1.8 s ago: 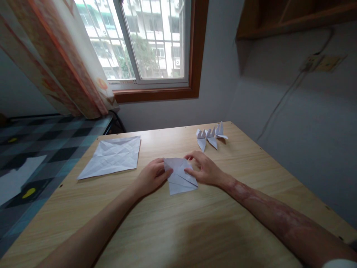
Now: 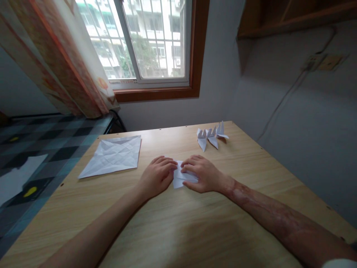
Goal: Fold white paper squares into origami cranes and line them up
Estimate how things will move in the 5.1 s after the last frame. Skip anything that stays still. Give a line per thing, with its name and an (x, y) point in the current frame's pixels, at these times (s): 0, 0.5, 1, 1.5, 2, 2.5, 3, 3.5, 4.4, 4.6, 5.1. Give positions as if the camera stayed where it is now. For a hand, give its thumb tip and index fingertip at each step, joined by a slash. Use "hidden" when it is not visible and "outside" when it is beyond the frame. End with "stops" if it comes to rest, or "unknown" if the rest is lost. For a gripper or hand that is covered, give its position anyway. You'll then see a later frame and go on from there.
white origami paper: (179, 174) (182, 172) (183, 172) (183, 172) (183, 173) (182, 173) (183, 170) (183, 168) (181, 169) (181, 169) (184, 174)
left hand: (174, 173)/(179, 172) (178, 175)/(177, 176) (175, 176)/(182, 177) (177, 178)/(183, 178) (178, 176)/(181, 176) (178, 178)/(181, 178) (175, 174)/(176, 174) (176, 173)/(175, 165) (175, 168)/(173, 168) (174, 166)/(173, 167) (173, 176)/(179, 176)
right hand: (183, 183)/(181, 176) (184, 177)/(185, 177) (186, 173)/(185, 173) (185, 174)/(178, 168) (184, 175)/(181, 174) (185, 175)/(182, 177) (185, 174)/(183, 158) (187, 172)/(187, 145) (183, 174)/(185, 169) (184, 175)/(184, 169) (191, 176)/(186, 173)

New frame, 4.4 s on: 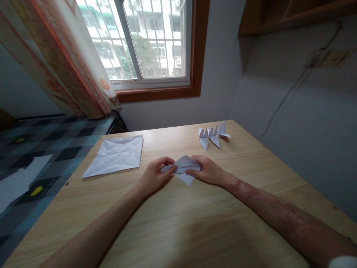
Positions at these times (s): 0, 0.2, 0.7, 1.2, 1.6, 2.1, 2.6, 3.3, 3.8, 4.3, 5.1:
left hand: (177, 167)/(175, 167) (176, 165)/(175, 166) (175, 175)/(181, 175) (179, 176)/(181, 175) (176, 172)/(179, 174) (176, 172)/(179, 172) (177, 174)/(181, 174) (177, 171)/(179, 172) (175, 166)/(176, 172) (169, 167)/(172, 164) (176, 173)/(182, 174)
right hand: (185, 173)/(187, 168) (186, 174)/(186, 169) (193, 176)/(188, 172) (191, 189)/(187, 173) (194, 181)/(190, 173) (195, 164)/(198, 163) (187, 178)/(180, 169) (190, 171)/(183, 160) (188, 176)/(182, 171) (189, 175)/(185, 176) (188, 173)/(184, 174)

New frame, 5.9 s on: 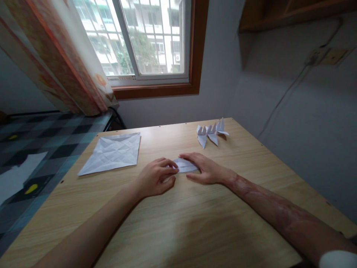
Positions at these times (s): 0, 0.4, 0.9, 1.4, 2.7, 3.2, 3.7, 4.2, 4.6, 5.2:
white origami paper: (182, 165) (181, 168) (180, 168) (179, 167) (180, 169) (178, 156) (178, 161) (179, 165) stops
left hand: (173, 178)/(182, 175) (175, 173)/(179, 173) (176, 172)/(180, 171) (175, 167)/(179, 168) (177, 167)/(179, 169) (166, 157)/(170, 149) (178, 164)/(175, 163) (177, 163)/(172, 162) (180, 166)/(176, 166) (178, 164)/(171, 160)
right hand: (187, 176)/(180, 157) (186, 176)/(178, 170) (182, 171)/(180, 172) (182, 167)/(183, 168) (184, 168)/(184, 167) (184, 159)/(187, 159) (180, 165)/(186, 159) (178, 166)/(184, 162) (178, 170)/(183, 165) (181, 163)/(185, 161)

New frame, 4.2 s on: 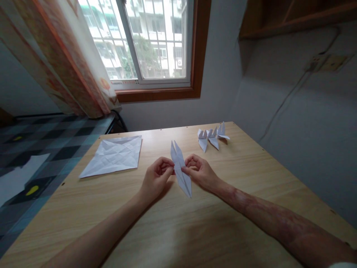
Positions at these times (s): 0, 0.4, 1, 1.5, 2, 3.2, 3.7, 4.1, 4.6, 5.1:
white origami paper: (180, 169) (180, 171) (180, 169) (180, 171) (180, 170) (180, 173) (180, 173) (182, 167) (187, 160) (186, 163)
left hand: (178, 167)/(173, 166) (181, 170)/(177, 170) (179, 168)/(173, 164) (177, 167)/(178, 162) (181, 170)/(180, 169) (181, 170)/(180, 167) (179, 170)/(180, 174) (185, 176)/(185, 173) (185, 174)/(182, 178) (175, 165)/(172, 173)
right hand: (180, 171)/(185, 166) (179, 174)/(184, 169) (182, 167)/(186, 165) (185, 168)/(181, 164) (181, 169)/(182, 169) (182, 168)/(180, 167) (181, 170)/(183, 171) (184, 165)/(188, 168) (190, 158)/(194, 163) (188, 160)/(193, 165)

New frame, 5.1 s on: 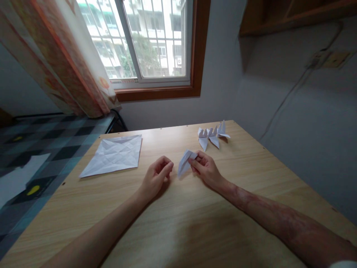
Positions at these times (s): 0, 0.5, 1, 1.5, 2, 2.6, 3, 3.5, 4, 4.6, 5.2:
white origami paper: (186, 162) (181, 169) (181, 168) (181, 168) (180, 172) (179, 171) (179, 172) (184, 174) (183, 173) (176, 172) (177, 172)
left hand: (175, 164)/(172, 172) (183, 171)/(181, 173) (183, 171)/(181, 172) (182, 171)/(177, 173) (180, 166)/(177, 173) (179, 165)/(175, 173) (178, 165)/(174, 173) (181, 169)/(181, 177) (182, 170)/(177, 180) (176, 164)/(173, 173) (173, 161)/(177, 173)
right hand: (188, 159)/(193, 164) (183, 166)/(187, 164) (182, 168)/(183, 166) (183, 169)/(185, 170) (184, 168)/(182, 159) (183, 175)/(180, 158) (184, 174)/(181, 158) (183, 168)/(185, 169) (184, 168)/(182, 152) (182, 176)/(177, 161) (183, 169)/(180, 166)

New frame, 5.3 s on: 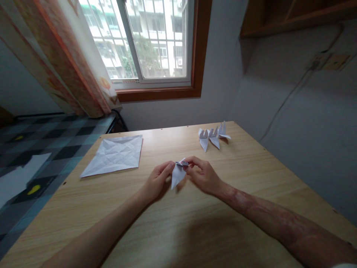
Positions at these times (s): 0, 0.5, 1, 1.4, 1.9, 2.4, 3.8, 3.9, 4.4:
white origami paper: (178, 171) (183, 166) (180, 166) (178, 165) (177, 161) (173, 161) (179, 168) stops
left hand: (175, 164)/(178, 174) (182, 170)/(179, 169) (180, 169)/(180, 167) (179, 168)/(177, 161) (180, 167)/(178, 165) (175, 161)/(175, 161) (179, 166)/(181, 161) (179, 166)/(181, 161) (181, 168)/(182, 167)
right hand: (184, 168)/(181, 166) (186, 165)/(185, 171) (180, 172)/(190, 177) (179, 176)/(185, 180) (178, 182)/(188, 185) (180, 180)/(189, 185) (190, 158)/(193, 159) (190, 158)/(193, 158) (191, 155)/(191, 156)

